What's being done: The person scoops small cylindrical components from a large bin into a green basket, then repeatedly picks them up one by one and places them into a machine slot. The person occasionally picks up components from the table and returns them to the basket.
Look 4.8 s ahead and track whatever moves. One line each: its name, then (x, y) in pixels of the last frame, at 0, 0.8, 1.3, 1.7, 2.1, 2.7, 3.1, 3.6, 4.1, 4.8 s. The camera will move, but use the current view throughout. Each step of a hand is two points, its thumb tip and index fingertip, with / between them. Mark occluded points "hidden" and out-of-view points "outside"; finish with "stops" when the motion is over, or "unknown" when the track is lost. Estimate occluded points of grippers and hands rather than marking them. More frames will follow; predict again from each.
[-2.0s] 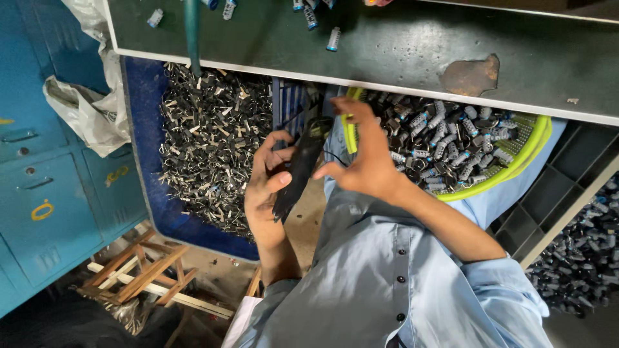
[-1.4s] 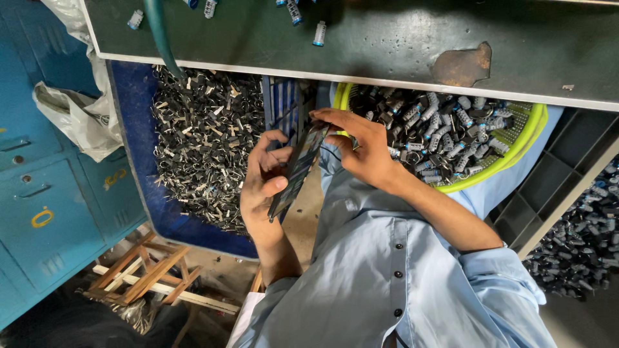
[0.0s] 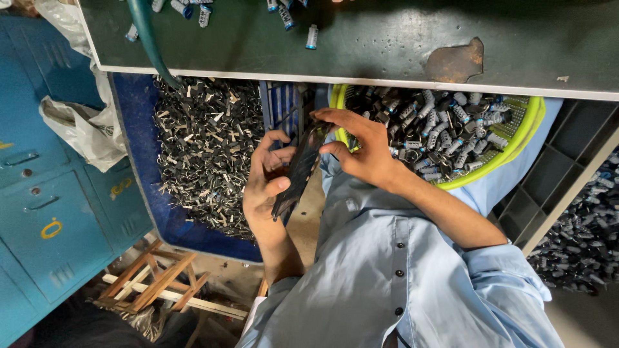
black smartphone: (300, 170) (254, 120) (251, 68) (243, 33) (244, 15) (244, 23) (245, 28) stops
grey lock cylinder with blue cap: (286, 17) (286, 17) (286, 17) (286, 17) (286, 17) (301, 13) (312, 10) (299, 26) (332, 36) (350, 89)
left hand: (288, 181)/(288, 136) (244, 137)/(236, 101) (268, 91)/(209, 78) (267, 57)/(201, 43) (273, 29)/(241, 16) outside (306, 10)/outside (301, 11)/(289, 12) (336, 32)/(334, 16) (370, 75)/(374, 72)
right hand: (322, 146)/(323, 114) (370, 153)/(385, 131) (396, 143)/(414, 128) (397, 140)/(414, 125) (396, 138)/(412, 124) (403, 142)/(413, 131) (392, 138)/(400, 126) (372, 128)/(378, 118) (377, 130)/(388, 121) (383, 130)/(394, 120)

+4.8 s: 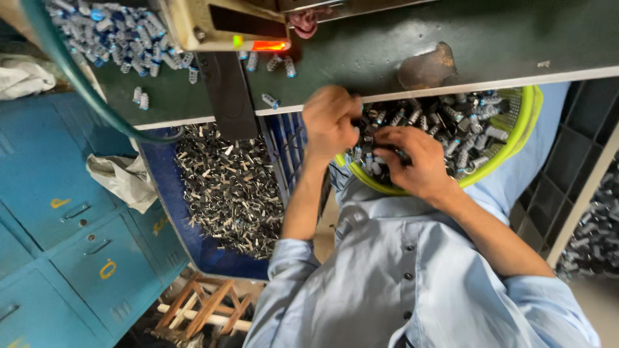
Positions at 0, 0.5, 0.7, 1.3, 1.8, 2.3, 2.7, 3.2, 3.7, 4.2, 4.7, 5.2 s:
grey lock cylinder with blue cap: (289, 67) (289, 67) (289, 67) (289, 67) (305, 82) (351, 155) (362, 141) (346, 133) hidden hidden hidden hidden
grey lock cylinder with blue cap: (333, 123) (351, 155) hidden hidden hidden hidden hidden hidden hidden hidden hidden hidden
grey lock cylinder with blue cap: (144, 102) (144, 102) (144, 102) (144, 102) (144, 102) (144, 102) (144, 102) (144, 102) (144, 102) (144, 102) (148, 83) hidden
left hand: (347, 108)/(350, 105) (352, 141)/(347, 134) (371, 107)/(368, 103) (219, 81)/(202, 55) (298, 93)/(296, 83) (350, 138)/(347, 132) (354, 134)/(352, 136) (334, 134)/(338, 126) (285, 106)/(282, 89) (198, 56)/(165, 26) (118, 56)/(92, 69) (140, 32)/(77, 28)
right hand: (377, 151)/(383, 141) (375, 153)/(378, 144) (374, 157)/(376, 149) (375, 164)/(373, 161) (384, 158)/(379, 158) (390, 158)/(383, 155) (387, 160)/(381, 156) (388, 154)/(382, 152) (385, 152)/(378, 153) (385, 155)/(383, 157) (391, 148)/(387, 150) (409, 150)/(400, 148)

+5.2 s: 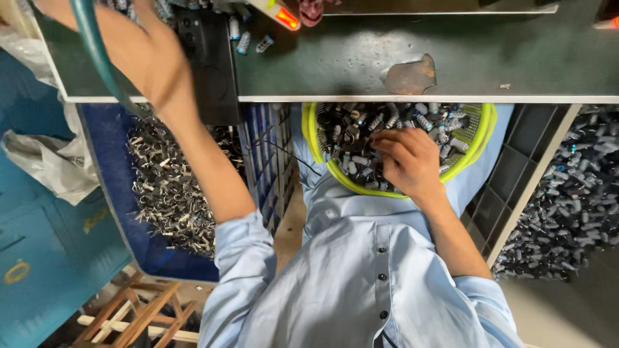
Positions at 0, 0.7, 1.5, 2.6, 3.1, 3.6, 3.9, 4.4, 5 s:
left hand: outside (359, 131)/(358, 116) (402, 158)/(402, 148) (360, 165)/(358, 170) (386, 165)/(382, 168) (415, 144)/(422, 131) (475, 113)/(478, 95) (529, 117)/(530, 104) (407, 143)/(404, 133)
right hand: (387, 150)/(380, 146) (391, 138)/(389, 128) (411, 142)/(433, 133) unknown

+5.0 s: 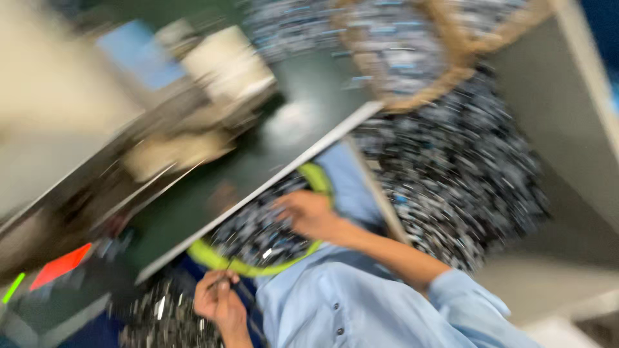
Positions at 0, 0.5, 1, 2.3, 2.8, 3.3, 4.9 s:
left hand: (220, 274)/(214, 268) outside (199, 298)/(198, 294) (195, 300)/(189, 297) (166, 324)/(199, 307) (166, 322)/(190, 310) (139, 242)/(146, 245)
right hand: (287, 211)/(271, 204) (163, 185)/(148, 190) unknown

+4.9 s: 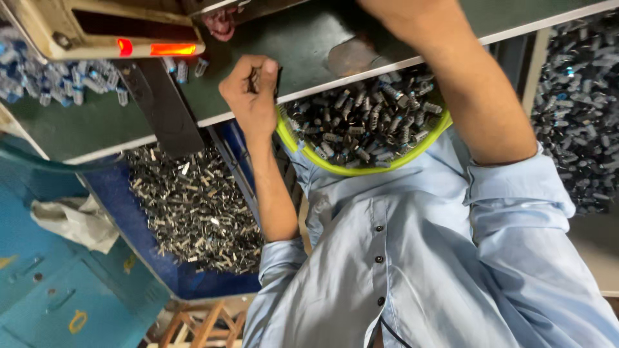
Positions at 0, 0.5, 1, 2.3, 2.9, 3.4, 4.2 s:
grey lock cylinder with blue cap: hidden hidden hidden hidden hidden (365, 122) (402, 91)
black-headed keys: hidden hidden (364, 135) (282, 67) (314, 103) (341, 132) (272, 74)
left hand: (272, 56)/(272, 66) (334, 140)/(339, 130) (369, 135)/(369, 127) (303, 46)/(286, 77) (365, 125)/(367, 124) (362, 130)/(352, 119) (292, 62)/(297, 71)

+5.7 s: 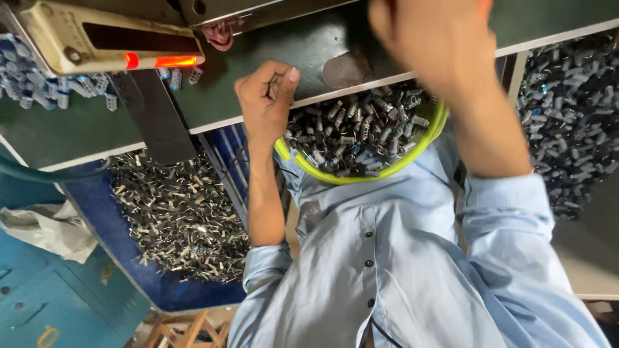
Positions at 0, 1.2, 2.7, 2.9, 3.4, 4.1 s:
black-headed keys: (272, 89) (343, 146) (275, 74) (271, 75) (283, 83) (266, 109)
left hand: (297, 69)/(292, 79) (354, 149)/(349, 141) (299, 66)/(284, 76) (293, 69)/(280, 84) (305, 70)/(282, 96) (281, 99)/(275, 100)

